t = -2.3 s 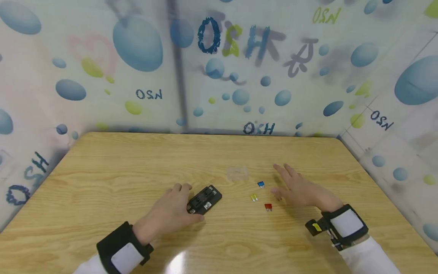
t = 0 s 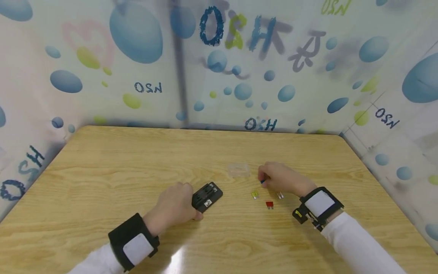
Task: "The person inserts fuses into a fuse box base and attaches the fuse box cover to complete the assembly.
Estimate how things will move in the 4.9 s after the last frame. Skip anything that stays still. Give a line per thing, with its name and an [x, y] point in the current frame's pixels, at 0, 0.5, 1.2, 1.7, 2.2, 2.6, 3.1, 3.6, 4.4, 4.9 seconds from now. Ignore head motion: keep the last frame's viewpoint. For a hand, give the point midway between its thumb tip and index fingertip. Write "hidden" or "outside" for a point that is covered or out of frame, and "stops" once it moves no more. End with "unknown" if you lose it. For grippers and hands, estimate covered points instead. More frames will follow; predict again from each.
black fuse box base: [206, 197] [206, 197] [205, 198] [204, 199] [204, 199] [204, 198] [204, 199] [203, 200] [202, 201] [200, 204]
blue blade fuse: [263, 181] [264, 182] [265, 180] [262, 157] [236, 154] [220, 163] [207, 174] [201, 188] [193, 194] [191, 197]
right hand: [258, 183] [259, 183] [262, 182] [257, 159] [232, 154] [215, 162] [203, 173] [197, 187] [191, 193] [189, 196]

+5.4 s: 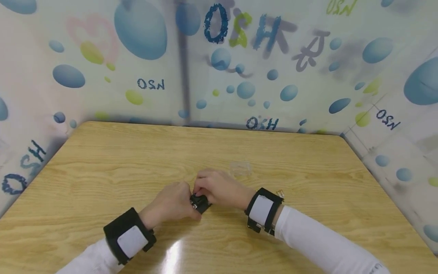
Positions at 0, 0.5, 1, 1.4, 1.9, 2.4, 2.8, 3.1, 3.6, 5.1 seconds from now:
black fuse box base: [203, 202] [204, 201] [201, 201] [200, 202] [201, 202] [199, 206] [197, 208] [196, 208] [200, 205] [207, 196]
right hand: [195, 194] [192, 194] [196, 195] [195, 196] [195, 195] [193, 193] [193, 194] [194, 196] [195, 196] [229, 165]

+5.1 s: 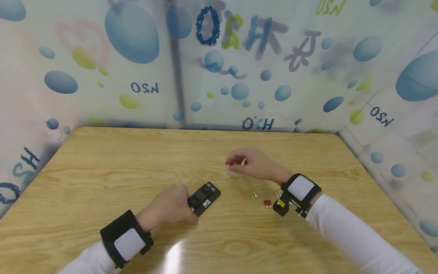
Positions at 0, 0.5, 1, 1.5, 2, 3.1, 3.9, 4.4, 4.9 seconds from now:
yellow blade fuse: [253, 194] [253, 194] [253, 194] [253, 194] hidden hidden [255, 184] [255, 182] [247, 171]
right hand: [225, 167] [241, 168] [246, 185] [243, 196] [241, 204] [250, 193] [250, 187] [248, 181] [241, 171]

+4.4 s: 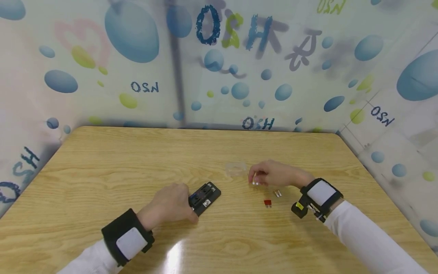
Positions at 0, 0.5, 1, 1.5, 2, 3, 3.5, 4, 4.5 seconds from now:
yellow blade fuse: [255, 181] [247, 171] [236, 159] [222, 159] [212, 165] hidden hidden hidden hidden
right hand: [249, 180] [242, 170] [230, 159] [217, 157] [208, 163] [201, 184] [200, 187] [200, 187] [203, 188]

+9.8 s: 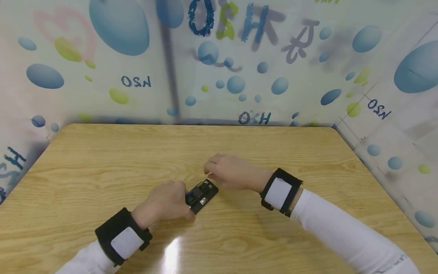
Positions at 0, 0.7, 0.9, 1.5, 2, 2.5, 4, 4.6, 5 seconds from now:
red blade fuse: hidden [266, 199] [266, 199] [266, 199] [264, 199] [264, 197] [262, 188] [261, 179] [258, 178]
right hand: [204, 177] [234, 156] [242, 152] [251, 176] [255, 192] [258, 195] [258, 194] [258, 180] [254, 180]

